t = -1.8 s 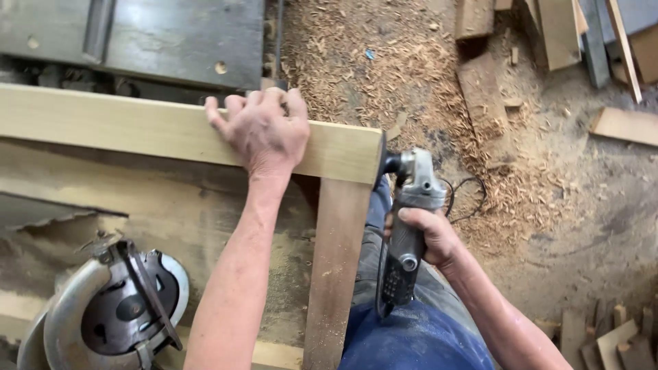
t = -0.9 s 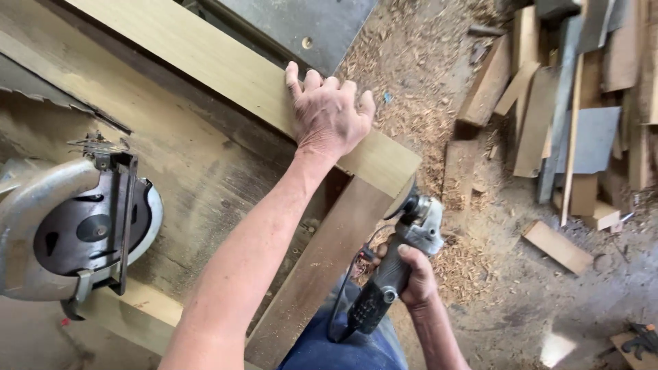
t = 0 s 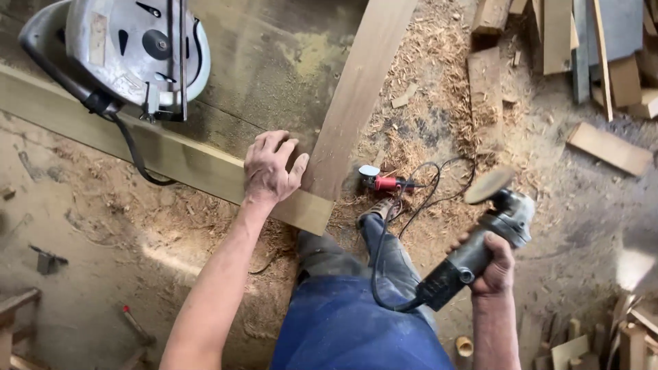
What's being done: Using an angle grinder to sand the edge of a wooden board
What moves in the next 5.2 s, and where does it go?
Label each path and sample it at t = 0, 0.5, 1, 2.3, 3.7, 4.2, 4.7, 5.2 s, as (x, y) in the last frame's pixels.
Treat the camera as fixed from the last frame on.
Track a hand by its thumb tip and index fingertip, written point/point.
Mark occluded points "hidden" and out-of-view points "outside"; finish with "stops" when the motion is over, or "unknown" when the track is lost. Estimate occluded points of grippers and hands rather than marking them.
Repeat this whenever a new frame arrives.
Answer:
grey angle grinder with sanding disc: (477, 252) (352, 269) (353, 263) (349, 273) (351, 274) (354, 269) (354, 262) (352, 270)
left hand: (306, 158)/(296, 142) (321, 166)/(305, 151) (321, 167)/(305, 152) (317, 161)/(293, 162) (321, 165)/(295, 164) stops
right hand: (486, 234)/(470, 226) (348, 263)/(343, 256) (345, 255)/(343, 249) (338, 265)/(337, 260) (340, 273)/(338, 266) (346, 265)/(343, 256) (344, 258)/(342, 250) (343, 264)/(340, 256)

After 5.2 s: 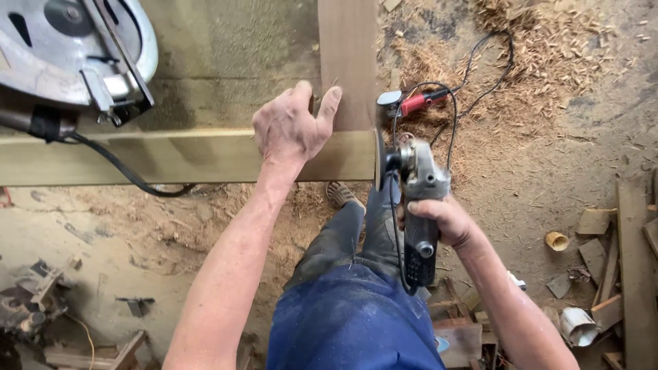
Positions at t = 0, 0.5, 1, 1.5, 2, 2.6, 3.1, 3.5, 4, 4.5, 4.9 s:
grey angle grinder with sanding disc: (423, 208) (421, 207) (418, 210) (421, 202) (419, 196) (413, 186) (411, 187) (411, 204) (418, 215) (419, 205) (423, 217)
left hand: (340, 94)/(308, 109) (340, 93)/(308, 108) (338, 91)/(308, 109) (340, 95)/(310, 106) (337, 95)/(309, 107) (336, 98)/(304, 111) (328, 95)/(299, 111) (328, 94)/(300, 110) (336, 93)/(305, 109) (336, 93)/(305, 112) (336, 115)/(311, 118)
right hand: (409, 206)/(402, 198) (408, 208)/(401, 199) (409, 209)/(400, 198) (408, 202)/(402, 195) (405, 195)/(400, 187) (399, 181)/(396, 176) (394, 180)/(392, 179) (392, 200)/(391, 198) (404, 213)/(398, 205) (412, 207)/(400, 203) (414, 216)/(403, 208)

